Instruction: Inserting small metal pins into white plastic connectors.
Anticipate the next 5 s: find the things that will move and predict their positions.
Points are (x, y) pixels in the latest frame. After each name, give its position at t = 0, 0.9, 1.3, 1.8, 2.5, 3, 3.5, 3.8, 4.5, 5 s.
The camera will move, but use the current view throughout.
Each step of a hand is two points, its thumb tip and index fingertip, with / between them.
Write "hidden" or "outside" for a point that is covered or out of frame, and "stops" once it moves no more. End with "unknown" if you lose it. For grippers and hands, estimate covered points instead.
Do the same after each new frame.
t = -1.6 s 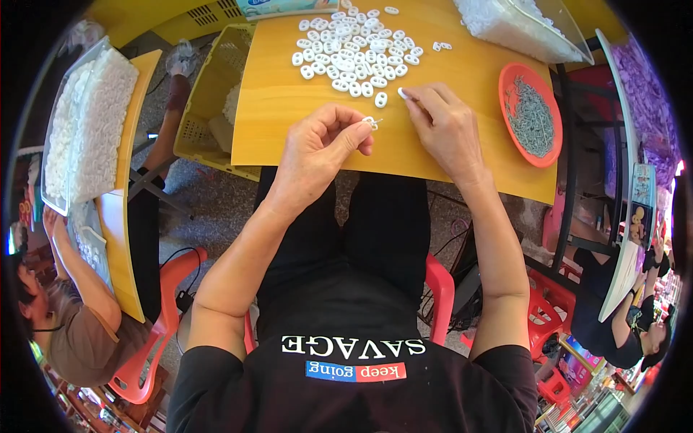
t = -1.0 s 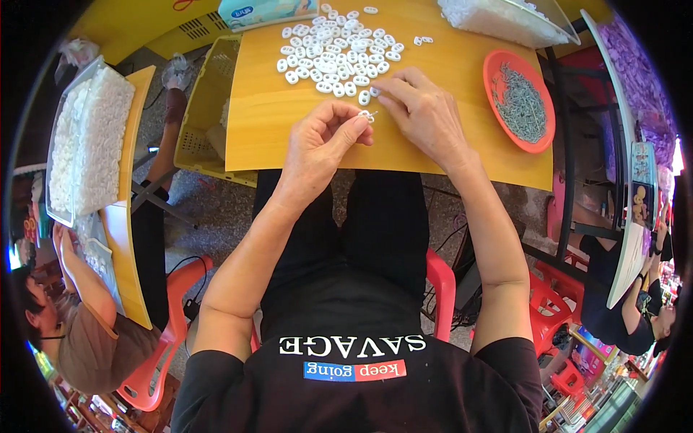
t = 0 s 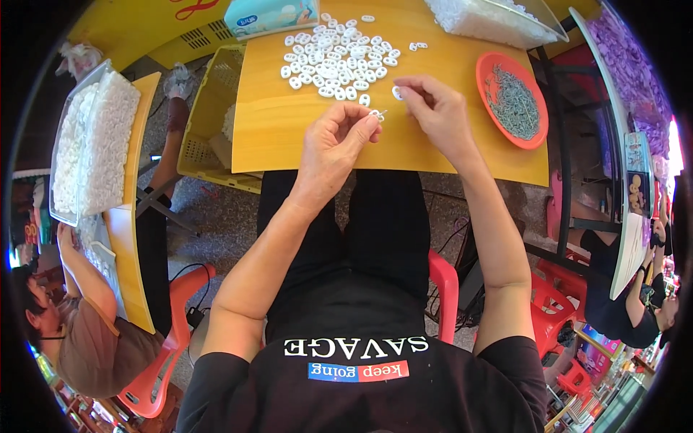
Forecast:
small white connector with metal pin: (377, 115) (393, 113) (396, 112) (398, 110) (385, 116) (325, 147) (213, 99) hidden hidden hidden
white oval plastic cover: (397, 93) (417, 101) (410, 100) (405, 102) (387, 112) (324, 144) (213, 98) hidden hidden hidden
left hand: (376, 121)/(376, 119) (390, 116)/(390, 113) (396, 117)/(394, 118) (400, 113)/(396, 116) (387, 119)/(397, 106) (332, 152)/(348, 141) (217, 97)/(209, 84) (224, 96)/(214, 77) (390, 134)/(397, 124) (396, 136)/(404, 124)
right hand: (401, 96)/(397, 84) (423, 102)/(421, 96) (424, 102)/(417, 100) (415, 110)/(413, 98) (404, 116)/(402, 87) (340, 150)/(353, 95) (485, 107)/(483, 99) (509, 102)/(509, 98) (496, 74)/(497, 69) (426, 48)/(427, 44)

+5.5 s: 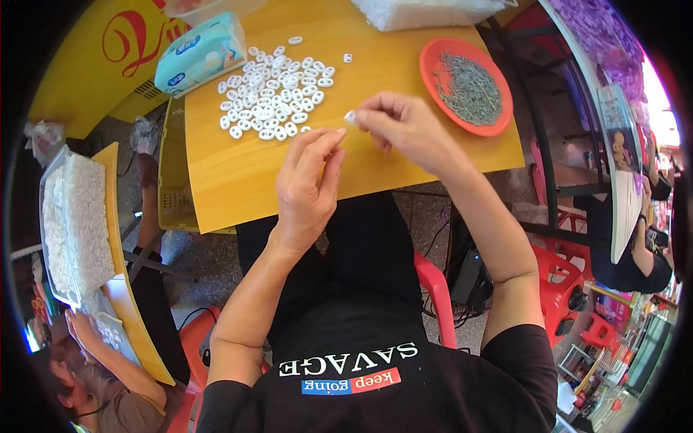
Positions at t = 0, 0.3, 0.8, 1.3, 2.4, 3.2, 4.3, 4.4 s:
small white plastic connector: (351, 117) (358, 146) (366, 144) (364, 152) hidden (364, 146) stops
small metal pin: hidden hidden hidden hidden hidden (458, 67) (370, 144) (370, 146)
left hand: (341, 151)/(345, 133) (354, 153)/(352, 139) (360, 146)/(361, 140) (359, 156)/(359, 148) unknown
right hand: (360, 114)/(360, 119) (369, 148)/(369, 150) (460, 91)/(461, 87) (457, 84)/(456, 81) (455, 83)/(455, 82) (463, 68)/(453, 62) (376, 138)/(369, 139) (374, 140)/(372, 141)

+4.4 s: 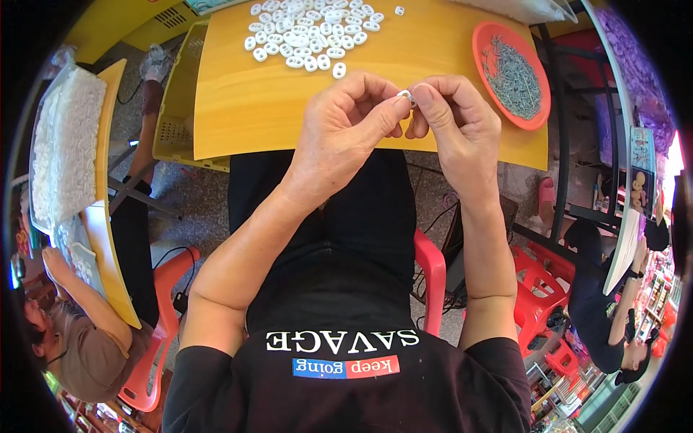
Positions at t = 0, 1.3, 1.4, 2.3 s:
small white plastic connector: (406, 96) (388, 89) (385, 90) (375, 86)
small metal pin: (413, 96) hidden hidden (383, 83)
white oval plastic cover: (371, 26) (371, 26) (371, 26) (393, 46)
left hand: (404, 101)/(401, 101) (388, 95)/(383, 99) (386, 95)/(381, 99) (370, 88)/(370, 91)
right hand: (419, 91)/(415, 92) (397, 88)/(404, 90) (394, 87)/(401, 90) (397, 50)/(399, 43)

